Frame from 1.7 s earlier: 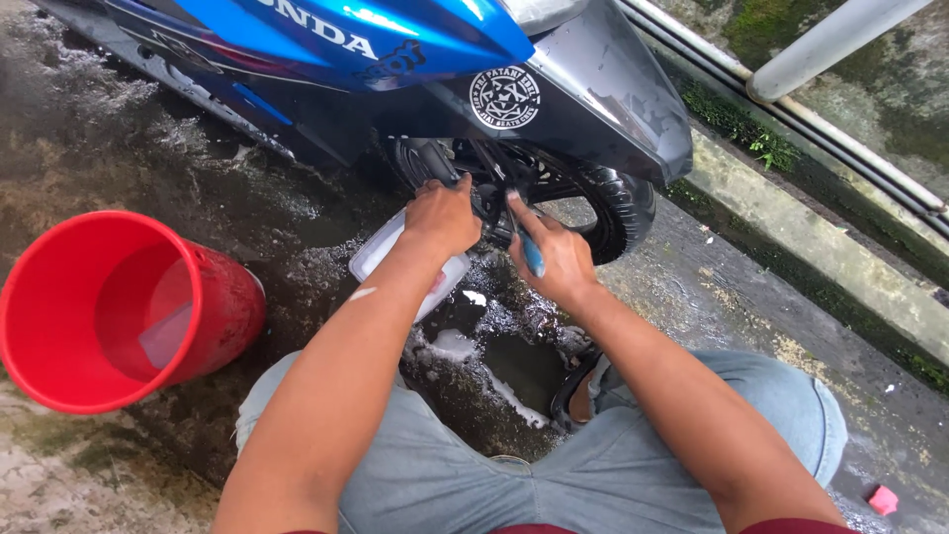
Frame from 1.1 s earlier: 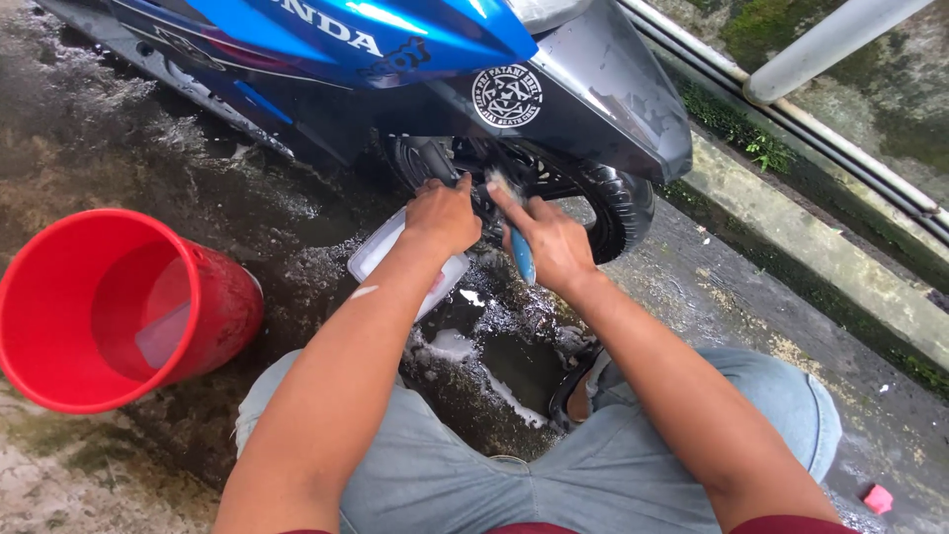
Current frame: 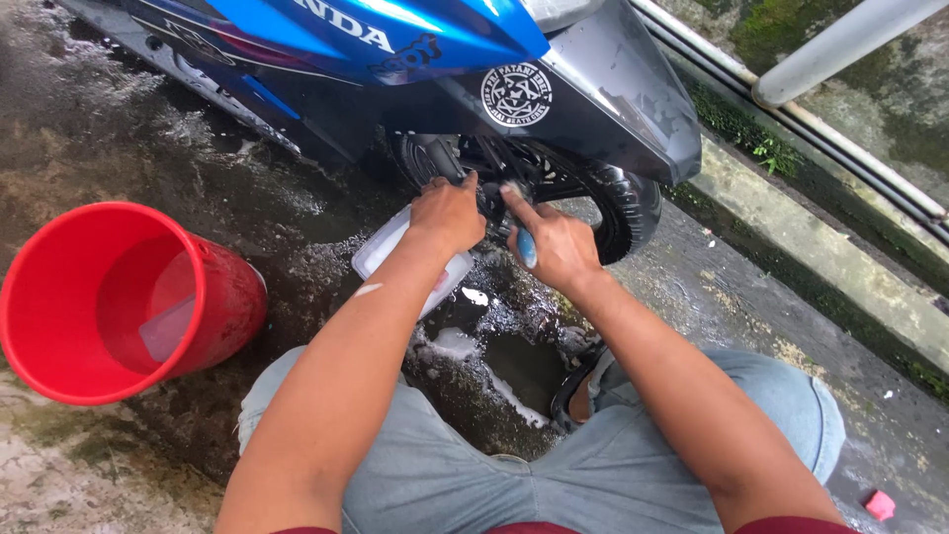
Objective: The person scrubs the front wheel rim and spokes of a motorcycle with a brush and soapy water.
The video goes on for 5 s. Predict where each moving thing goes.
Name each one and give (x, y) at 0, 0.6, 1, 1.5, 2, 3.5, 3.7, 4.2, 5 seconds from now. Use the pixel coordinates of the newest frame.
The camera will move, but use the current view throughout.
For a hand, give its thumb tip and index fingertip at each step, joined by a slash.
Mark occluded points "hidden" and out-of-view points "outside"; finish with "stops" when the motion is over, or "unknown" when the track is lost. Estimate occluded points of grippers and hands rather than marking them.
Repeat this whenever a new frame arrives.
blue-handled scrub brush: (522, 233) (516, 201) (528, 203) (531, 210) (539, 225) (548, 227) stops
right hand: (516, 232)/(507, 193) (509, 213)/(500, 177) (518, 219)/(513, 192) (520, 220)/(505, 186) (533, 235)/(516, 207) (538, 237)/(524, 212) (550, 240)/(536, 219) (540, 230)/(524, 204) (540, 225)/(527, 202)

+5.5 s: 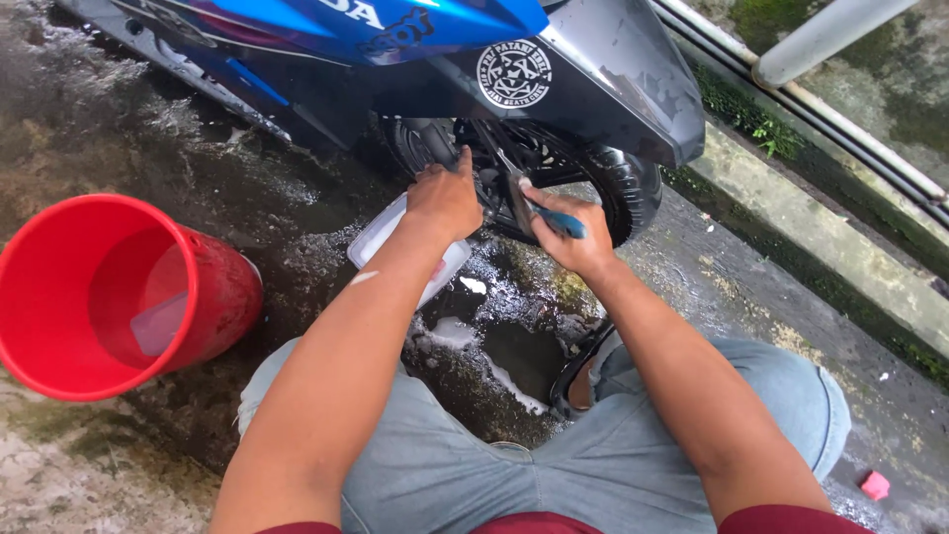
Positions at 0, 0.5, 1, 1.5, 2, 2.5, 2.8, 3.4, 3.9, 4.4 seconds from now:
blue-handled scrub brush: (546, 215) (538, 221) (534, 214) (535, 205) (521, 205) (543, 198) (534, 217) (544, 208) (539, 203) (538, 203)
right hand: (536, 217)/(525, 195) (532, 232)/(521, 214) (526, 223)/(518, 208) (526, 212)/(515, 193) (518, 219)/(504, 195) (530, 215)/(534, 201) (529, 239)/(544, 224) (532, 216)/(525, 200) (528, 212)/(518, 192) (530, 213)/(520, 193)

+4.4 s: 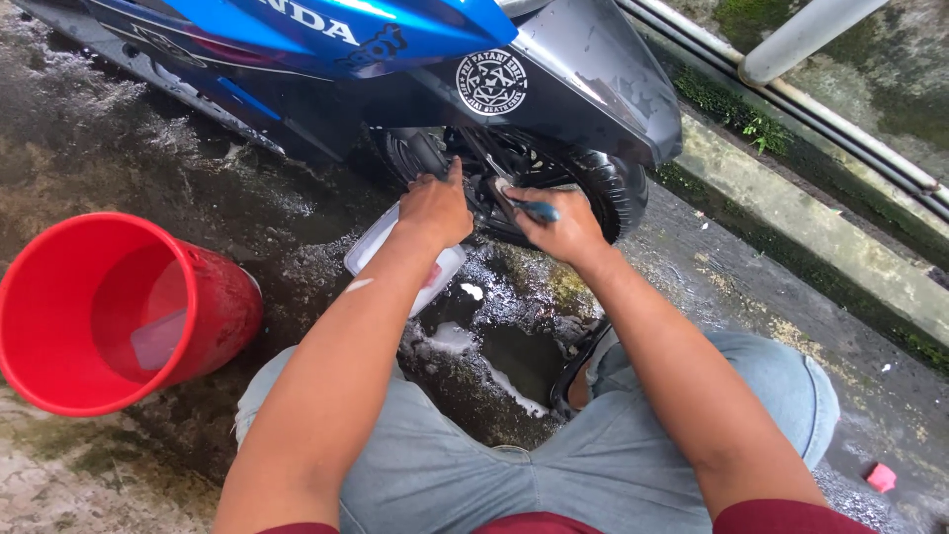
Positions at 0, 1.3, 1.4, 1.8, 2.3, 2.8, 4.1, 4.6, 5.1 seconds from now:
blue-handled scrub brush: (526, 206) (521, 209) (526, 200) (528, 199) (521, 204) (522, 207) (521, 188) (518, 191) (533, 210)
left hand: (467, 209)/(450, 160) (470, 212)/(451, 161) (468, 211)/(452, 162) (468, 210)/(450, 161) (464, 210)/(450, 161) (455, 212)/(450, 153) (455, 219)/(414, 166) stops
right hand: (518, 216)/(508, 197) (516, 225)/(507, 205) (518, 217)/(515, 197) (517, 216)/(512, 195) (511, 220)/(497, 196) (518, 222)/(504, 201) (493, 203)/(488, 178) (507, 198)/(499, 179) (529, 224)/(518, 209)

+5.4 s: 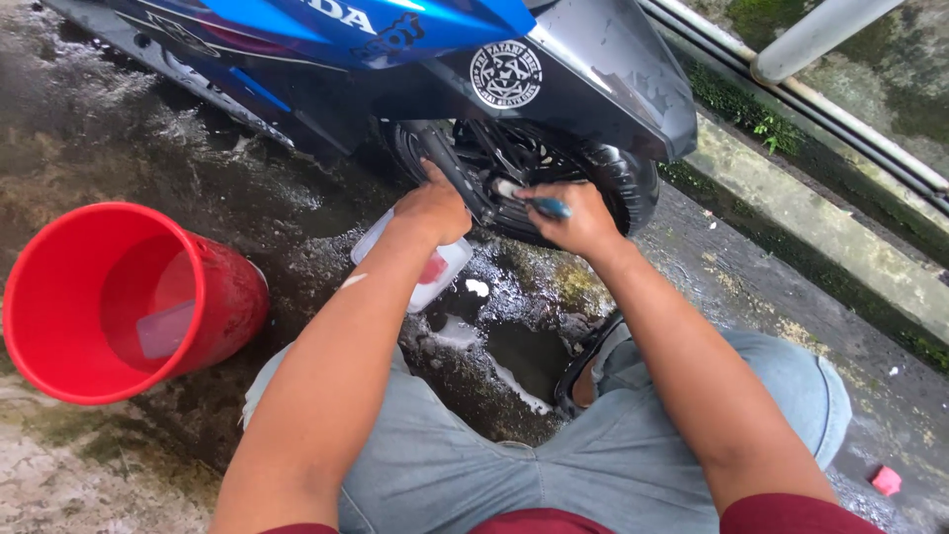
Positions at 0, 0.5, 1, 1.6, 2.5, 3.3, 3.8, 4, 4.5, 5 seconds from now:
blue-handled scrub brush: (534, 200) (538, 194) (537, 193) (539, 193) (553, 189) (542, 198) (534, 209) (520, 207) (531, 208) (528, 201)
left hand: (463, 208)/(425, 163) (461, 207)/(428, 164) (464, 212)/(430, 164) (468, 208)/(427, 163) (464, 205)/(425, 165) (471, 191)/(425, 165) (457, 160)/(436, 167) (457, 157)/(435, 164) (455, 176)/(412, 155) (482, 214)/(453, 194)
right hand: (529, 216)/(522, 199) (535, 204)/(527, 192) (533, 205)/(527, 192) (534, 204)/(528, 186) (544, 197)/(543, 178) (536, 208)/(533, 191) (526, 221)/(526, 201) (519, 219)/(512, 200) (524, 221)/(521, 202) (520, 210)/(514, 191)

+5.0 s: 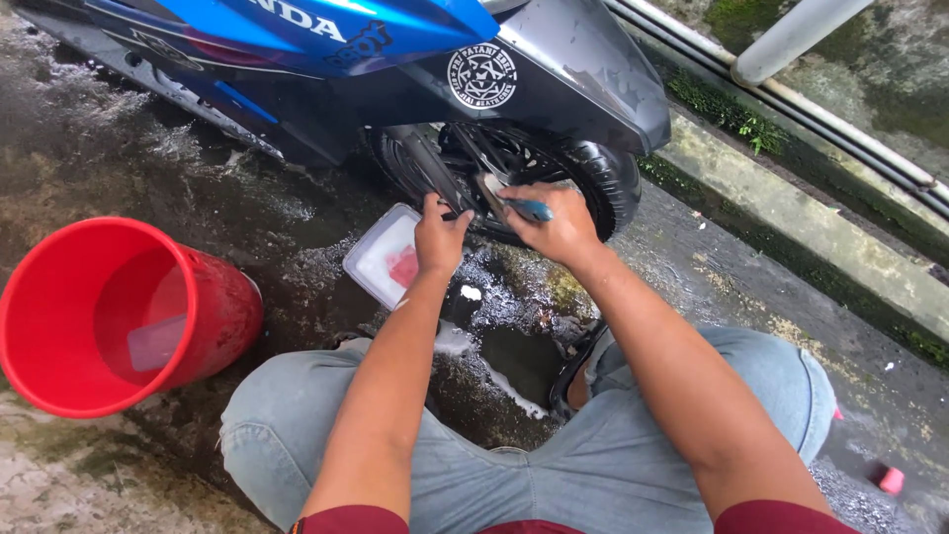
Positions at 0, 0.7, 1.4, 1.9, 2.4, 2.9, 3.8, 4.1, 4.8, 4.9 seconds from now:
left hand: (473, 218)/(445, 200) (463, 199)/(445, 197) (473, 211)/(446, 197) stops

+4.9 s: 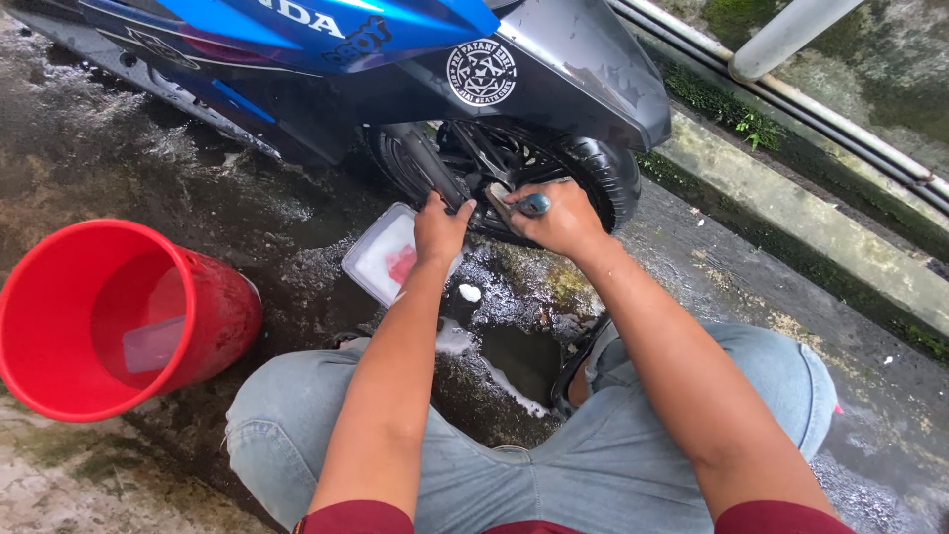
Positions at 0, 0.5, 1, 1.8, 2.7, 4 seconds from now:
blue-handled scrub brush: (520, 205) (500, 199) (513, 194) (533, 166) (557, 159) (482, 233)
left hand: (474, 204)/(449, 204) (423, 197)/(433, 185) (414, 197)/(426, 183) (468, 194)/(445, 187) (482, 208)/(478, 166) (465, 210)/(474, 220)
right hand: (512, 218)/(509, 201) (494, 214)/(492, 194) (506, 207)/(505, 192) (532, 179)/(531, 164) (553, 174)/(555, 160) (494, 244)/(482, 230)

